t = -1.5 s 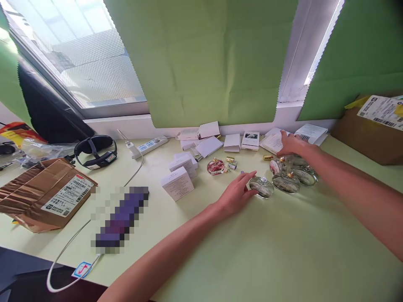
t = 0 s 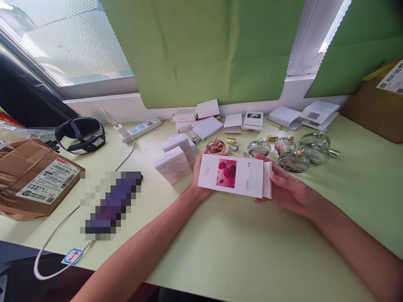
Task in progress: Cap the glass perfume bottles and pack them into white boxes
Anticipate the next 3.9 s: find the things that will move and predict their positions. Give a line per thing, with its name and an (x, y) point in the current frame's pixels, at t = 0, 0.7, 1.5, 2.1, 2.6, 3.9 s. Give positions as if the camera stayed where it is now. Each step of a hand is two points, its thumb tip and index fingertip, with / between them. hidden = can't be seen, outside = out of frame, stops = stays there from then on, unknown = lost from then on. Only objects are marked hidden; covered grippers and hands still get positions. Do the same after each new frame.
white perfume box with rose picture: (233, 175) (235, 180) (241, 171) stops
left hand: (209, 147)/(226, 156) (213, 148)/(228, 163) (229, 160)/(226, 154) stops
right hand: (268, 173)/(254, 155) (263, 175)/(253, 157) (266, 168)/(258, 150) (265, 168)/(258, 152) (266, 170)/(256, 153) (263, 185)/(252, 158)

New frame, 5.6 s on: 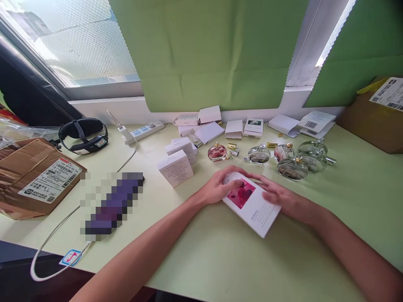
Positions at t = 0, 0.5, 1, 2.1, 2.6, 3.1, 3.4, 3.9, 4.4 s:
white perfume box with rose picture: (251, 204) (245, 192) (243, 195) (245, 191) (247, 181) (248, 181) (248, 182) (247, 182) (247, 192)
round glass perfume bottle with dark floral print: (292, 169) (292, 169) (292, 169) (301, 166) (326, 162) (351, 158) stops
left hand: (242, 180)/(244, 174) (231, 169)/(233, 161) (233, 170)/(236, 163) (257, 219)/(267, 204) (252, 204)/(263, 191) (254, 203)/(259, 186) (243, 186)/(247, 175) (221, 162)/(212, 146) (219, 161)/(213, 149)
right hand: (263, 191)/(244, 175) (251, 187)/(247, 170) (259, 187)/(254, 184) (305, 168)/(315, 143) unknown

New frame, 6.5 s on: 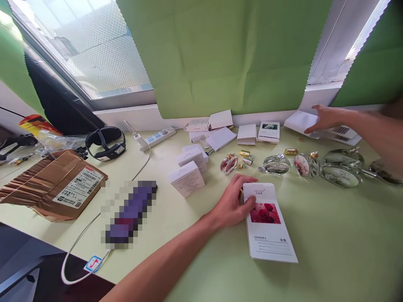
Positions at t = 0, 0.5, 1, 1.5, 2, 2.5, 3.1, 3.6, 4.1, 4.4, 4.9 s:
white perfume box with rose picture: (268, 225) (269, 227) (275, 247) (275, 247) (275, 247) (275, 247) (275, 247) (275, 247) (275, 247) (272, 231) (270, 232)
plain white cardboard box liner: (302, 123) (323, 124) (281, 194) (275, 182) (286, 188) (294, 196) (301, 196) (298, 200) (293, 199) (295, 171) (306, 164)
left hand: (254, 198)/(257, 184) (256, 198)/(258, 180) (260, 196)/(251, 171) (262, 190)/(252, 170) (263, 198)/(262, 176) (271, 211)/(270, 179) (284, 244)/(292, 204) (277, 227)/(290, 206) (269, 214)/(282, 201) (264, 200)/(261, 191) (259, 199)/(260, 184)
right hand: (309, 96)/(314, 106) (339, 114)/(337, 99) (322, 203)/(279, 171) (285, 196)/(276, 180) (295, 201)/(275, 179) (310, 209)/(272, 182) (309, 202)/(278, 183) (305, 208)/(272, 185) (304, 204)/(275, 176) (305, 179)/(298, 169) (306, 176)/(301, 156)

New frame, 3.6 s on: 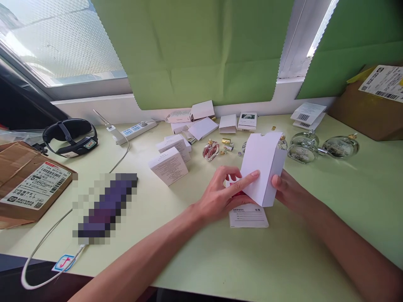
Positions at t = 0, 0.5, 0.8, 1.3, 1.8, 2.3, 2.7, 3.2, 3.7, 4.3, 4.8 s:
white perfume box with rose picture: (248, 213) (248, 213) (246, 201) (245, 202) (253, 213) (260, 221) (251, 217) (244, 225) (250, 213) (249, 192) (251, 187)
plain white cardboard box liner: (263, 168) (260, 168) (262, 145) (271, 140) (261, 149) (251, 162) (251, 157) (253, 153) (255, 150) (283, 137) (298, 132)
left hand: (251, 198)/(258, 175) (244, 189)/(254, 174) (241, 179)/(239, 171) (237, 178)/(238, 167) (238, 188)/(230, 184) (245, 192)/(242, 186) (231, 171)/(235, 166) (232, 171)/(233, 195) (238, 204)/(238, 193) (242, 181)/(236, 174) (245, 184)/(240, 165)
right hand: (271, 176)/(247, 164) (270, 172)/(249, 156) (271, 154)/(267, 147) (273, 152)/(270, 137) (267, 161)/(256, 153) (259, 172)/(244, 161) (259, 170)/(249, 164) (261, 162)/(249, 152) (262, 160)/(252, 148) (277, 153)/(270, 138) (287, 155)/(283, 131)

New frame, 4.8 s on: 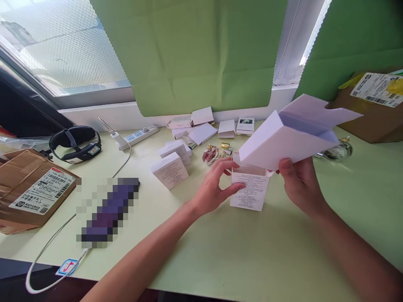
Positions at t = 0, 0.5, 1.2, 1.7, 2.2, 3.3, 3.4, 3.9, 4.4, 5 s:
plain white cardboard box liner: (290, 136) (272, 144) (262, 149) (253, 148) (250, 151) (257, 159) (256, 159) (253, 161) stops
left hand: (243, 186)/(238, 168) (244, 187)/(235, 167) (243, 187)/(234, 164) (241, 184)/(232, 161) (235, 177)/(233, 161) (240, 182)/(236, 161) (239, 181)/(238, 162) (236, 178)/(236, 162) (240, 182)/(236, 161) (239, 182)/(237, 162)
right hand: (281, 158)/(277, 136) (270, 163)/(268, 151) (264, 166)/(262, 163) (267, 165)/(257, 154) (263, 167)/(259, 158) (270, 166)/(265, 165) (268, 168)/(265, 164) (264, 171)/(262, 169) (276, 165)/(271, 160) (274, 167)/(269, 160)

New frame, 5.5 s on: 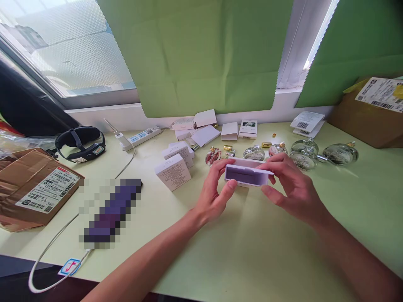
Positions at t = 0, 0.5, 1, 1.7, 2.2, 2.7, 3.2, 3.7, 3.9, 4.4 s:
white perfume box with rose picture: (246, 178) (246, 179) (245, 178) (243, 177) (243, 175) (240, 186) (241, 186) (241, 182) (240, 183) (239, 173)
plain white cardboard box liner: (248, 174) (248, 180) (246, 181) (243, 180) (243, 177) (240, 174) (242, 176) (241, 170) (240, 171) (239, 163)
left hand: (234, 182)/(236, 164) (239, 190)/(238, 169) (236, 187)/(237, 168) (232, 184)/(236, 167) (234, 181)/(235, 162) (228, 176)/(231, 159) (228, 181)/(233, 161) (230, 174)/(236, 164) (229, 174)/(235, 164) (234, 175)/(237, 171)
right hand: (261, 186)/(258, 173) (260, 180)/(255, 176) (256, 180)/(254, 180) (255, 178)/(262, 171) (258, 174)/(261, 169) (249, 184)/(246, 174) (247, 180)/(247, 181) (244, 193)/(242, 184) (243, 193)/(241, 185) (245, 187)/(243, 179)

